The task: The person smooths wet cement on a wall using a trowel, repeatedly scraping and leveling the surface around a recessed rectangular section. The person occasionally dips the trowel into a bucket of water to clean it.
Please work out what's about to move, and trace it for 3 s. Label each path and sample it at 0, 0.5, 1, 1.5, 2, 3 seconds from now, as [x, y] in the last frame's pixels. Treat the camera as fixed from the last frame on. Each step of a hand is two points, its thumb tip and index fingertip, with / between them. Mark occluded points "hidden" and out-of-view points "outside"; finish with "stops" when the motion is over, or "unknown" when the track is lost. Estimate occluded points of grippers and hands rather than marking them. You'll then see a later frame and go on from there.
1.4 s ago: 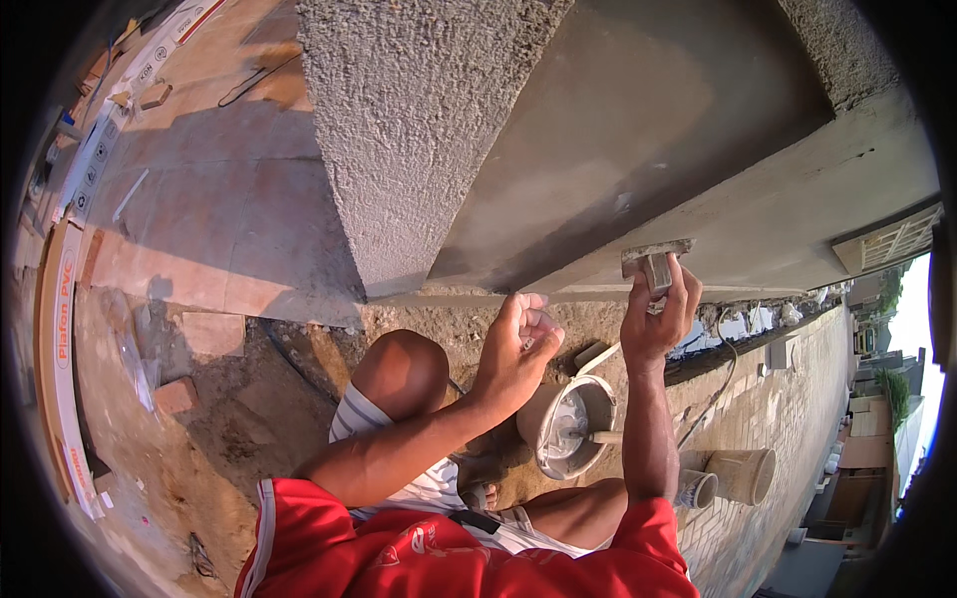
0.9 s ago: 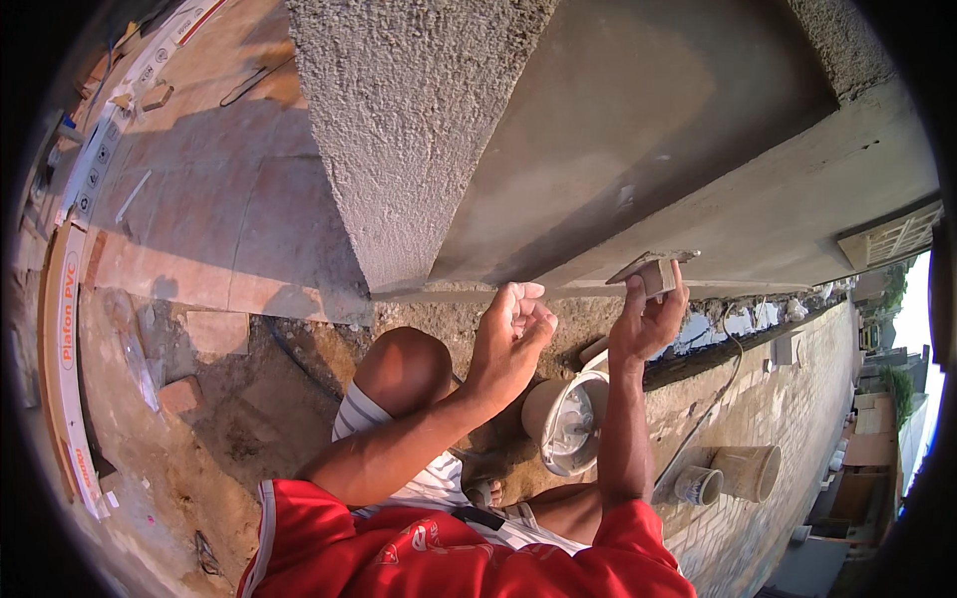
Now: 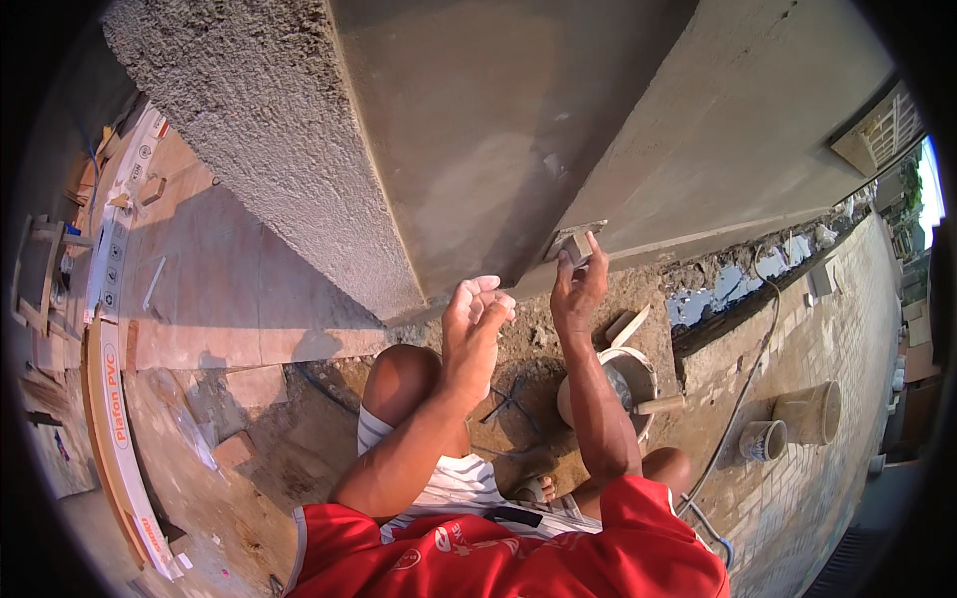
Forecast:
small metal trowel with wooden handle: [576, 244] [590, 213] [621, 270] [622, 302] [653, 339] [618, 316]
left hand: [508, 300]/[501, 283] [486, 302]/[483, 286] [448, 307]/[444, 277] [478, 320]/[454, 311] [492, 384]/[490, 350] [529, 393]/[528, 371]
right hand: [569, 257]/[590, 233] [575, 234]/[603, 205] [623, 274]/[634, 262] [631, 297]/[628, 286] [667, 339]/[659, 319] [629, 313]/[628, 308]

